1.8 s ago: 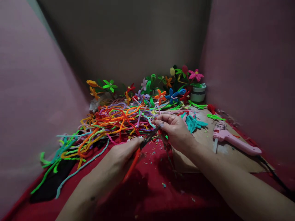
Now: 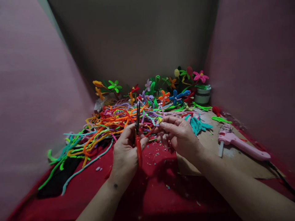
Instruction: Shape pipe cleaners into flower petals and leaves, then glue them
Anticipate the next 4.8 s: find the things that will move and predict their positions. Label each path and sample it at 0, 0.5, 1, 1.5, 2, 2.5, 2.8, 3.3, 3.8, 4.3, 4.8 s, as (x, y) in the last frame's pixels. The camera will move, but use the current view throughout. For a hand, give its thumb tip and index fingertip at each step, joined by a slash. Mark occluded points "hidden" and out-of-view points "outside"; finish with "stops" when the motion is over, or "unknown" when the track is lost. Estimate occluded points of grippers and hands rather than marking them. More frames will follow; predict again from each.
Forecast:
red and yellow handled scissors: (138, 135) (142, 135) (138, 136) (136, 135) (136, 137) (135, 138) (122, 130) (143, 148) (140, 150) stops
left hand: (150, 139)/(143, 127) (145, 141)/(142, 127) (147, 139)/(141, 127) (150, 141)/(142, 128) (150, 143)/(144, 130) (149, 144)/(145, 131) (128, 140)/(125, 123) (137, 158)/(142, 140) (134, 157)/(139, 142) (134, 156)/(139, 143) (136, 157)/(140, 145)

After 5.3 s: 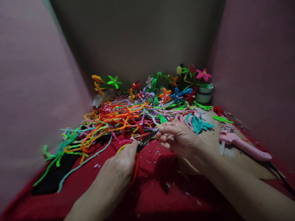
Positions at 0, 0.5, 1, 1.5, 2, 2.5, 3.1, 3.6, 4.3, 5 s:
red and yellow handled scissors: (138, 150) (141, 147) (144, 143) (144, 142) (128, 135) (136, 131) (145, 125) (146, 125) (145, 122) (141, 135)
green wire stem with red pipe cleaner: (146, 135) (145, 135) (147, 134) (145, 135) (146, 132) (147, 136) (154, 132) (155, 132) (153, 131) (148, 143)
left hand: (127, 158)/(137, 145) (136, 151)/(135, 154) (138, 147)/(141, 148) (137, 147)/(139, 147) (131, 138)/(129, 130) (143, 137)/(138, 126) (155, 131)/(151, 120) (153, 133)/(152, 120) (155, 128)/(154, 119) unknown

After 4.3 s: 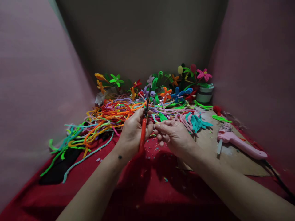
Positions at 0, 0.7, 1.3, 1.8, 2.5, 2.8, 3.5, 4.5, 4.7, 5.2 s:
red and yellow handled scissors: (145, 119) (141, 131) (138, 140) (138, 143) (137, 147) (130, 141) (136, 148) (143, 159) (142, 159) (136, 153)
green wire stem with red pipe cleaner: (153, 128) (147, 138) (154, 155) (165, 166) (168, 163) (154, 154) (145, 133) (122, 150) (121, 152) (142, 133)
right hand: (156, 124)/(157, 129) (158, 122)/(159, 126) (158, 129)/(161, 130) (158, 139)/(161, 138) (156, 138)/(160, 137) (157, 129)/(160, 132) (157, 124)/(157, 128) (157, 124)/(158, 127) (158, 124)/(158, 127) (157, 127)/(156, 129)

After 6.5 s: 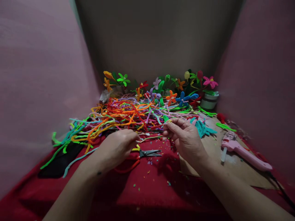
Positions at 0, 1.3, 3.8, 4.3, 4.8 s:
red and yellow handled scissors: (138, 156) (138, 156) hidden (144, 141) (140, 150)
green wire stem with red pipe cleaner: (152, 131) (165, 125) (162, 151) (169, 160) (178, 168)
left hand: (140, 142)/(141, 143) (170, 126)/(168, 130) unknown
right hand: (168, 124)/(168, 125) (170, 120)/(168, 124) (168, 124)/(171, 130) (165, 130)/(169, 132) (162, 140)/(166, 143)

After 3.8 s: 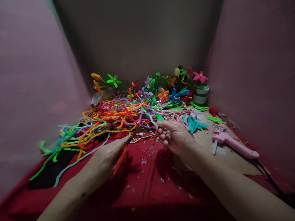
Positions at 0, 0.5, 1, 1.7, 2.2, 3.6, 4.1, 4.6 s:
red and yellow handled scissors: hidden (133, 143) (128, 151) (126, 156) (123, 156) (136, 155) (138, 154) (136, 151)
green wire stem with red pipe cleaner: (153, 150) (160, 159) (168, 165) (166, 173) (158, 166) (143, 137) stops
right hand: (157, 123)/(160, 128) (155, 129)/(158, 131) (152, 140)/(155, 142) (151, 145)/(153, 147) (150, 137)/(155, 141) (155, 131)/(154, 134) stops

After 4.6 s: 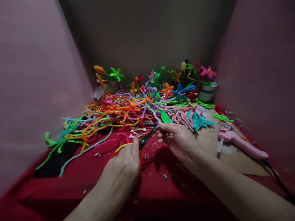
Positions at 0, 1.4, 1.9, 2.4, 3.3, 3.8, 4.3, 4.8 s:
red and yellow handled scissors: (140, 146) (140, 145) (125, 133) (145, 143) stops
green wire stem with red pipe cleaner: (146, 133) (147, 131) (151, 129) (151, 132) (159, 121) (159, 120) (157, 123) (153, 120)
left hand: (127, 155)/(137, 138) (128, 154)/(137, 140) (122, 139)/(126, 130) unknown
right hand: (160, 125)/(159, 128) (159, 126)/(160, 126) (165, 118)/(165, 121) (164, 117)/(163, 122) (163, 117)/(163, 119) (162, 116)/(163, 118) (162, 119)/(162, 117) (176, 106)/(176, 104)

